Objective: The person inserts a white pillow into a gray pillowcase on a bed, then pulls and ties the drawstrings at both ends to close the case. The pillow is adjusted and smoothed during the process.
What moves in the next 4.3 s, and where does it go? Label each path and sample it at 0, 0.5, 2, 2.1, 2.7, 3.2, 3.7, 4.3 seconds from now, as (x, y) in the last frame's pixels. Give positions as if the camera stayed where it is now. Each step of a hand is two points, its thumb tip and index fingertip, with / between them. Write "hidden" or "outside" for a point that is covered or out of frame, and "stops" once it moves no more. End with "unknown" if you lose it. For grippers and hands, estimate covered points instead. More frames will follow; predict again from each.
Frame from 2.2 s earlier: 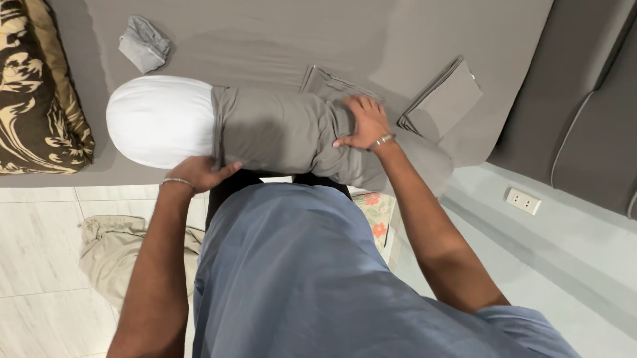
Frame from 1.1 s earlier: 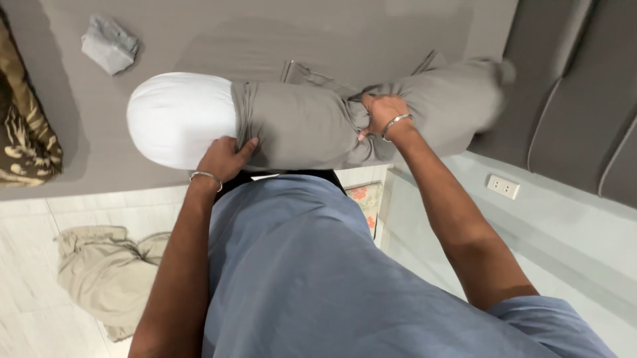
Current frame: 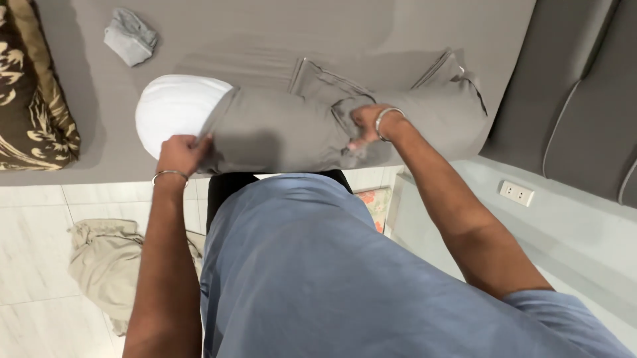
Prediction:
white bolster pillow: (179, 109) (185, 121) (205, 102) (179, 114) (242, 186) (261, 180) (231, 181) (156, 176)
gray drawstring pillowcase: (333, 127) (362, 124) (337, 113) (321, 94) (277, 52) (271, 67) (261, 47) (233, 59)
left hand: (211, 137)/(197, 157) (255, 103)/(231, 108) (209, 134)/(203, 114) (203, 132)/(200, 111) (244, 196)/(230, 190) (229, 138)/(219, 135) (195, 147)/(189, 133) (118, 132)/(132, 120)
right hand: (354, 149)/(360, 119) (320, 154)/(323, 112) (188, 127)/(197, 130) (174, 111)/(184, 114) (229, 164)/(234, 161) (297, 154)/(302, 136) (272, 129)/(271, 123) (184, 172)/(204, 171)

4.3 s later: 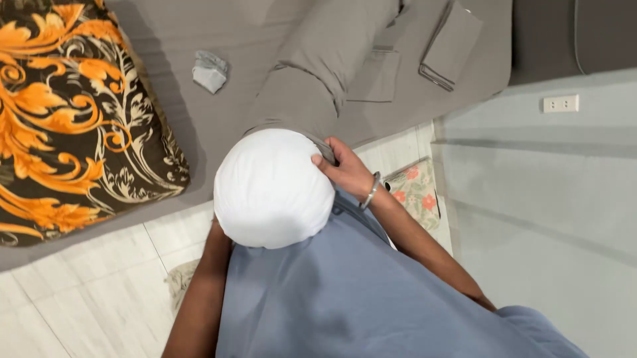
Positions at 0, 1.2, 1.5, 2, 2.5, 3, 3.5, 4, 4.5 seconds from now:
white bolster pillow: (274, 187) (317, 190) (289, 199) (269, 185) (242, 225) (238, 245) (241, 236) (250, 218) (248, 210)
gray drawstring pillowcase: (309, 75) (305, 86) (305, 83) (288, 62) (255, 100) (265, 119) (276, 125) (285, 121) (290, 115)
left hand: (228, 171)/(231, 162) (281, 178)/(281, 179) (273, 194)/(270, 186) (197, 163)/(203, 134) (240, 183)/(235, 177) (214, 214)/(204, 211) (212, 207)/(207, 200) (226, 181)/(228, 175) (214, 180)/(220, 173)
right hand: (312, 158)/(319, 158) (350, 157)/(351, 153) (328, 147)/(322, 143) (291, 122)/(301, 120) (275, 184)/(273, 175) (290, 209)/(290, 212) (291, 228)/(300, 230) (296, 205)/(299, 207) (294, 204)/(296, 196)

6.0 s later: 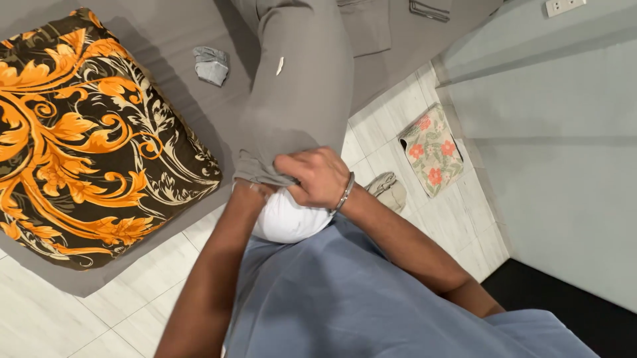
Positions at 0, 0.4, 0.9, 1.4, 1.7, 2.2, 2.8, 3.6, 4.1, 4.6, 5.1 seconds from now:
white bolster pillow: (289, 219) (301, 228) (313, 133) (288, 158) (273, 160) (293, 156) (293, 155) (310, 155) (348, 144) (344, 160) (328, 68)
gray drawstring pillowcase: (301, 80) (301, 89) (313, 79) (289, 40) (274, 41) (286, 61) (299, 61) (302, 59) (342, 46) (356, 37) (337, 21)
left hand: (284, 166)/(281, 164) (295, 167)/(291, 165) (312, 161)/(306, 159) (313, 162)/(306, 160) (299, 163)/(293, 161) (287, 184)/(281, 184) (311, 161)/(302, 162) (305, 157)/(297, 147) (303, 109)/(310, 93) (372, 118)/(370, 111) (362, 115)/(359, 111)
right hand: (296, 181)/(290, 171) (298, 193)/(296, 187) (347, 209)/(360, 210) (319, 146)/(329, 146) (295, 137)/(293, 131) (343, 121)/(329, 130) (318, 138)/(320, 130) (350, 126)/(347, 121) (376, 164)/(388, 145) (353, 136)/(356, 129) (321, 103)/(318, 102)

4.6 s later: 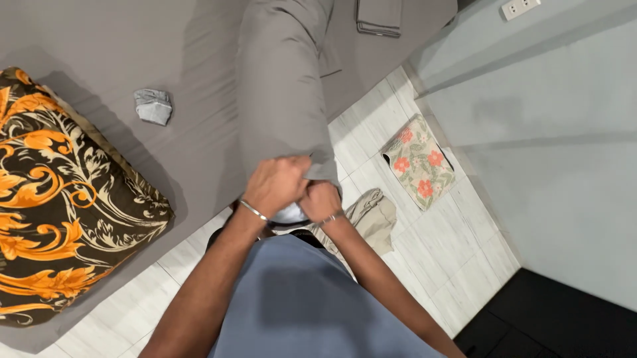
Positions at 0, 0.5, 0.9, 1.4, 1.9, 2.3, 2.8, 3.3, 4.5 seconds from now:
white bolster pillow: (290, 213) (267, 119) (268, 121) (272, 102) (277, 152) (285, 138) (232, 88) (246, 144) (223, 116)
gray drawstring pillowcase: (284, 89) (269, 73) (269, 73) (268, 50) (247, 44) (260, 39) (228, 50) (218, 48) outside
left hand: (304, 172)/(301, 165) (293, 171)/(289, 166) (278, 191)/(274, 185) (286, 184)/(276, 179) (241, 130)/(244, 120) (235, 126)/(246, 116) (173, 117)/(173, 93) (174, 148)/(177, 129) (251, 104)/(193, 14)
right hand: (305, 182)/(308, 173) (274, 149)/(273, 147) (257, 156)/(259, 152) (263, 127)/(268, 119) (277, 112)/(283, 108) (315, 142)/(322, 132) (302, 116)/(297, 103) (280, 132)/(275, 130) (261, 76)/(257, 70)

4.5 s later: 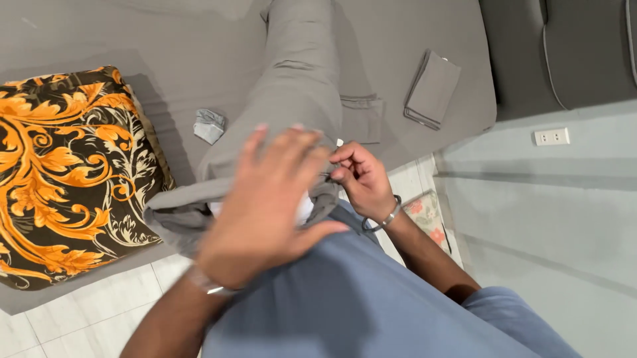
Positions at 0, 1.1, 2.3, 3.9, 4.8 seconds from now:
white bolster pillow: (303, 208) (204, 203) (311, 196) (351, 185) (336, 188)
gray drawstring pillowcase: (294, 89) (272, 90) (300, 96) (331, 93) (331, 95)
left hand: (341, 225)/(325, 148) (302, 170)/(286, 154) (375, 171)/(364, 182) (368, 158)/(368, 165) (339, 120)/(334, 128)
right hand: (335, 170)/(334, 163) (347, 111)/(348, 121) (496, 16)/(476, 46) (401, 42)/(384, 45) (346, 145)/(341, 144)

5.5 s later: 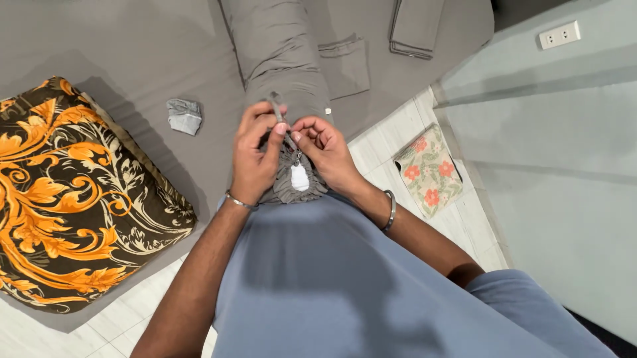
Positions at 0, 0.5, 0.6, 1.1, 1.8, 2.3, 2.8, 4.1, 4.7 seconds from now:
gray drawstring pillowcase: (281, 75) (287, 78) (287, 77) (284, 82) (288, 91) (284, 89) (281, 84) (269, 78) (269, 76)
left hand: (282, 120)/(284, 119) (289, 133)/(290, 138) (291, 134)/(288, 146) (289, 138)/(257, 160) (271, 121)/(247, 143) (274, 98)/(254, 126) (265, 92)/(249, 125) (322, 135)/(322, 126) (296, 131)/(297, 121)
right hand: (297, 135)/(294, 130) (315, 145)/(302, 124) (310, 147)/(301, 123) (376, 131)/(369, 158) (358, 193)/(373, 204) (334, 208)/(347, 208) (334, 215)/(349, 212) (321, 142)/(315, 155) (319, 130)/(317, 125)

